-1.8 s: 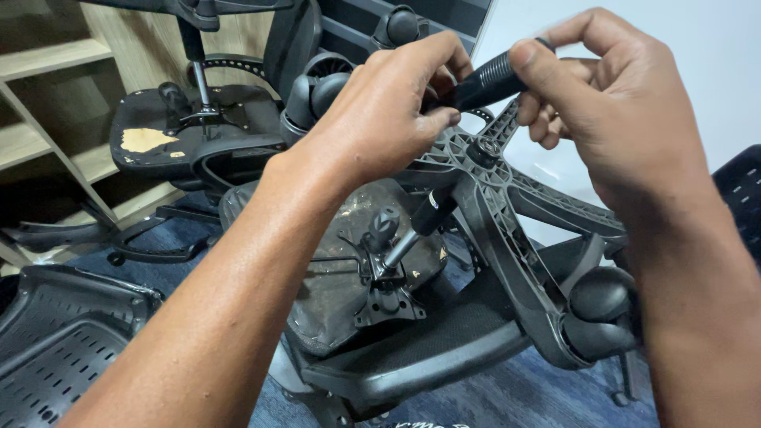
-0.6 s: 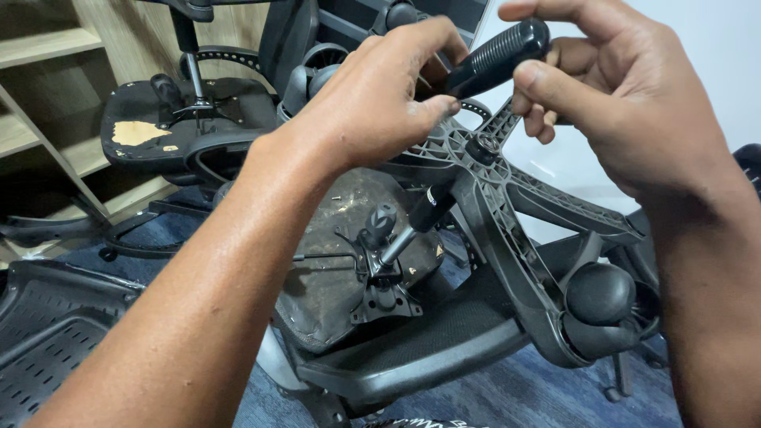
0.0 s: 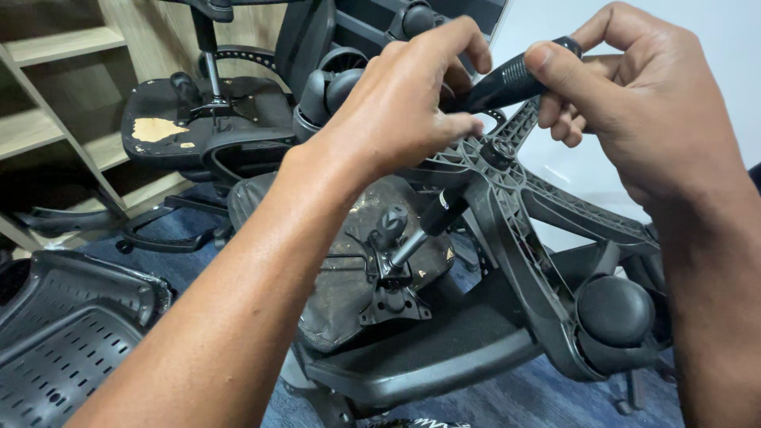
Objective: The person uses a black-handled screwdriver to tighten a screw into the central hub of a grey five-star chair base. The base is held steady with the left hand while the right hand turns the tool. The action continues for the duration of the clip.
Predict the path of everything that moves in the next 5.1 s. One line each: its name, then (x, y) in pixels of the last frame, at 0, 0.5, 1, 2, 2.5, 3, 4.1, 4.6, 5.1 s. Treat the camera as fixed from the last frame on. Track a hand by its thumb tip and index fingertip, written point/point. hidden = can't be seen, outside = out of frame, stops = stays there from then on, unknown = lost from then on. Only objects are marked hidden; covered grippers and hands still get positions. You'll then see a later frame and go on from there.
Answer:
black-handled screwdriver: (490, 90) (491, 83) (501, 92) (499, 86) (499, 90) (504, 96) (513, 89) (512, 105) (498, 96)
left hand: (472, 130)/(465, 71) (471, 121)/(471, 76) (474, 118)/(474, 87) (469, 121)/(475, 90) (479, 123)/(467, 83) (471, 134)/(478, 94) (474, 126)/(485, 86) (473, 140)/(479, 102) (460, 124)/(470, 112)
right hand: (542, 57)/(557, 65) (536, 64)/(538, 52) (535, 63)/(563, 59) (524, 75)/(544, 53) (524, 67)/(552, 56) (546, 96)/(574, 46) (561, 84)/(543, 34) (558, 87)/(529, 64) (546, 88)/(535, 74)

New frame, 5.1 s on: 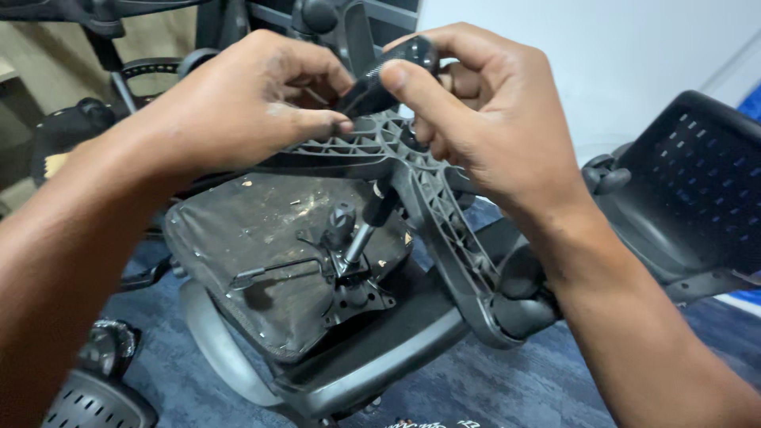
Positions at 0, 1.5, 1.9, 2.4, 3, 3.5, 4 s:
left hand: (341, 124)/(353, 110) (351, 127)/(360, 75) (348, 120)/(363, 82) (345, 119)/(363, 84) (347, 120)/(357, 83) (348, 112)/(353, 66) (348, 116)/(353, 84)
right hand: (396, 83)/(394, 66) (402, 70)/(411, 67) (405, 69)/(388, 37) (402, 70)/(385, 41) (407, 63)/(383, 35) stops

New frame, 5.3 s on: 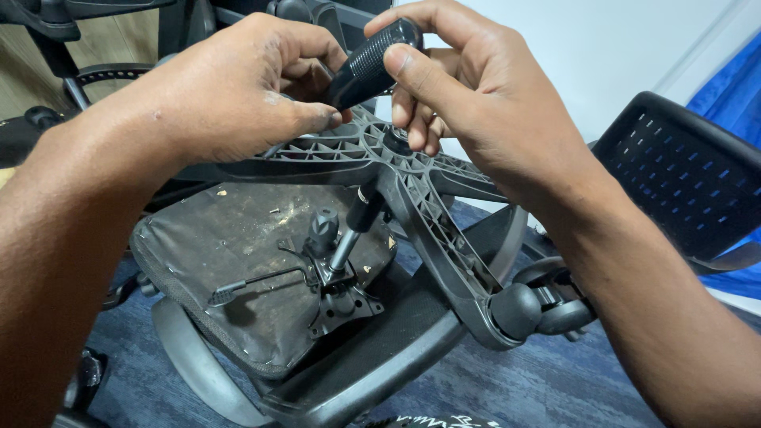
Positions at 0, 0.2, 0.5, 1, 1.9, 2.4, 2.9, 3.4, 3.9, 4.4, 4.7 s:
left hand: (334, 116)/(336, 73) (335, 116)/(338, 71) (336, 117)/(338, 74) (331, 115)/(335, 78) (324, 115)/(341, 77) (328, 121)/(328, 76) (334, 120)/(332, 80) (334, 131)/(320, 94) stops
right hand: (396, 57)/(370, 36) (397, 56)/(371, 35) (394, 56)/(368, 35) (395, 56)/(370, 37) (394, 87)/(377, 33) (386, 69)/(366, 51) (373, 69)/(361, 64) (376, 77)/(364, 63) stops

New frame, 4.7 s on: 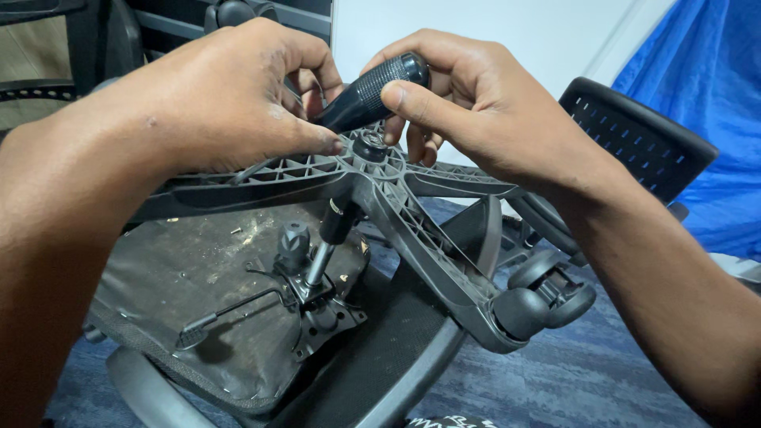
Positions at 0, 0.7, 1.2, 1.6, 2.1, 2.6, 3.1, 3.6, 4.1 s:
left hand: (336, 150)/(313, 112) (330, 145)/(311, 111) (335, 147)/(312, 112) (334, 144)/(318, 113) (337, 146)/(315, 114) (336, 149)/(321, 106) (333, 150)/(319, 106) (336, 153)/(323, 107) (331, 158)/(330, 104)
right hand: (389, 98)/(368, 84) (390, 94)/(368, 83) (391, 97)/(370, 86) (392, 95)/(371, 89) (393, 96)/(372, 90) (397, 94)/(370, 97) (404, 95)/(378, 104) (403, 101)/(384, 111) (398, 100)/(397, 119)

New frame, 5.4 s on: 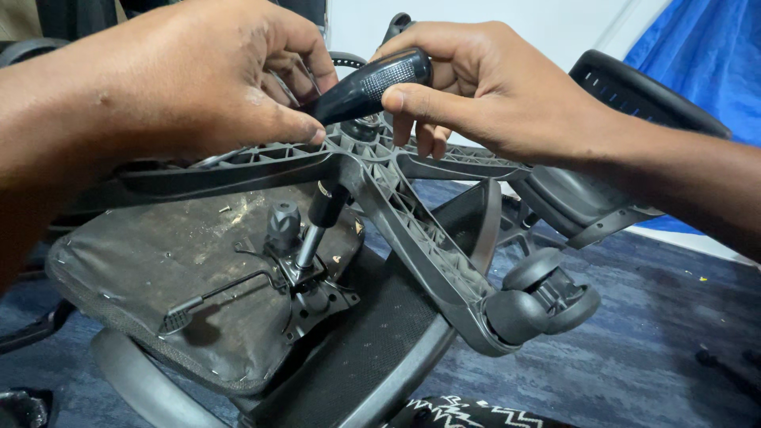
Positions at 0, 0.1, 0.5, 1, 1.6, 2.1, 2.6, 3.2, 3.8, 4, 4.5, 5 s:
left hand: (310, 139)/(308, 90) (314, 136)/(308, 90) (322, 138)/(317, 93) (327, 139)/(319, 92) (311, 150)/(304, 98) (316, 157)/(309, 96) (320, 156)/(319, 98) (316, 161)/(317, 99) (319, 159)/(319, 100) (321, 157)/(320, 99) (303, 143)/(317, 91) (307, 152)/(313, 96)
right hand: (389, 100)/(367, 86) (389, 100)/(366, 88) (392, 102)/(372, 101) (392, 100)/(374, 103) (389, 98)/(386, 122) (390, 102)/(389, 121) (394, 104)/(387, 119) (395, 105)/(390, 118) (390, 106)/(387, 118) (385, 104)/(382, 119) (383, 91)/(384, 121) (379, 95)/(387, 122)

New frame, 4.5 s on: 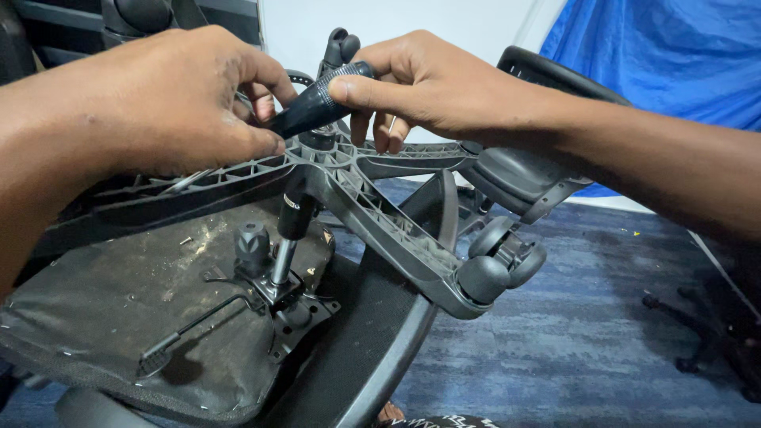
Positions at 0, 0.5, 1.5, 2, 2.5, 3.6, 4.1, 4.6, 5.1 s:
left hand: (267, 149)/(272, 100) (272, 157)/(269, 105) (271, 156)/(270, 110) (276, 157)/(272, 109) (277, 157)/(271, 112) (264, 157)/(256, 124) (276, 161)/(270, 118) (278, 154)/(268, 108) (274, 154)/(265, 108)

